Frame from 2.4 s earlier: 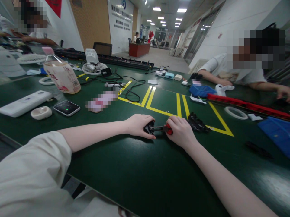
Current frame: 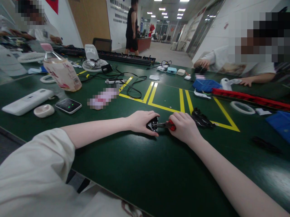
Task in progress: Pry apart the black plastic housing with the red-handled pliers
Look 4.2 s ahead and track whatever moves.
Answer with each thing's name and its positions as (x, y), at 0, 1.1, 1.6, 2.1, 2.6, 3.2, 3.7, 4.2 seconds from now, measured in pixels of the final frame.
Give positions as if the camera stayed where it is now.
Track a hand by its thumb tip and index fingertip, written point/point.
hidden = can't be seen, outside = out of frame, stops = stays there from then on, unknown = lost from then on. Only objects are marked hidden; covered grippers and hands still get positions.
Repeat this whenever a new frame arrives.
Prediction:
black plastic housing: (152, 124) (152, 124) (152, 124) (153, 124) (152, 124) (151, 124) (149, 122) (147, 120)
left hand: (158, 137)/(160, 116) (157, 136)/(160, 116) (158, 136)/(159, 118) (158, 136)/(160, 115) (157, 136)/(161, 114) (158, 135)/(158, 121) (152, 132)/(152, 119) (150, 128)/(144, 119)

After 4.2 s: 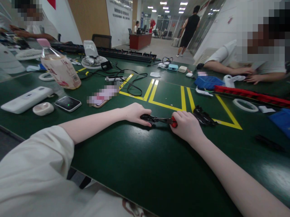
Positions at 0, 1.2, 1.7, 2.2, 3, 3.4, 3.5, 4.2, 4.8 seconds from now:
left hand: (151, 126)/(145, 117) (153, 124)/(143, 119) (153, 126)/(145, 117) (153, 126)/(145, 117) (153, 126)/(145, 118) (153, 127)/(150, 118) (153, 127)/(151, 118) (153, 126)/(152, 117) (153, 126)/(147, 117)

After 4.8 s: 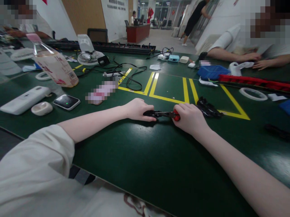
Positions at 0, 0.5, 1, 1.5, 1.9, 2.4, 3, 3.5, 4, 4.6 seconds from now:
black plastic housing: (151, 114) (151, 113) (152, 110) (155, 107) (157, 106) (153, 108) (155, 109) (154, 110) (154, 114) (155, 115)
left hand: (156, 121)/(149, 112) (155, 120)/(155, 111) (154, 118)/(160, 105) (157, 117)/(164, 98) (157, 112)/(163, 100) (158, 118)/(161, 108) (161, 119)/(164, 109) (159, 119)/(157, 109) (160, 121)/(163, 108) (161, 122)/(156, 115)

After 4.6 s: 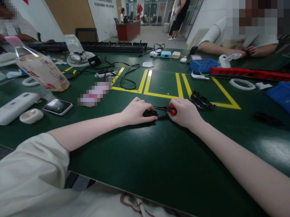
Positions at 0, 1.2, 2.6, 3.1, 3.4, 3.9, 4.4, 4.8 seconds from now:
left hand: (157, 119)/(151, 112) (155, 115)/(158, 101) (155, 116)/(158, 106) (155, 116)/(158, 104) (155, 115)/(160, 104) (154, 113)/(159, 106) (154, 113)/(159, 108) (153, 114)/(159, 109)

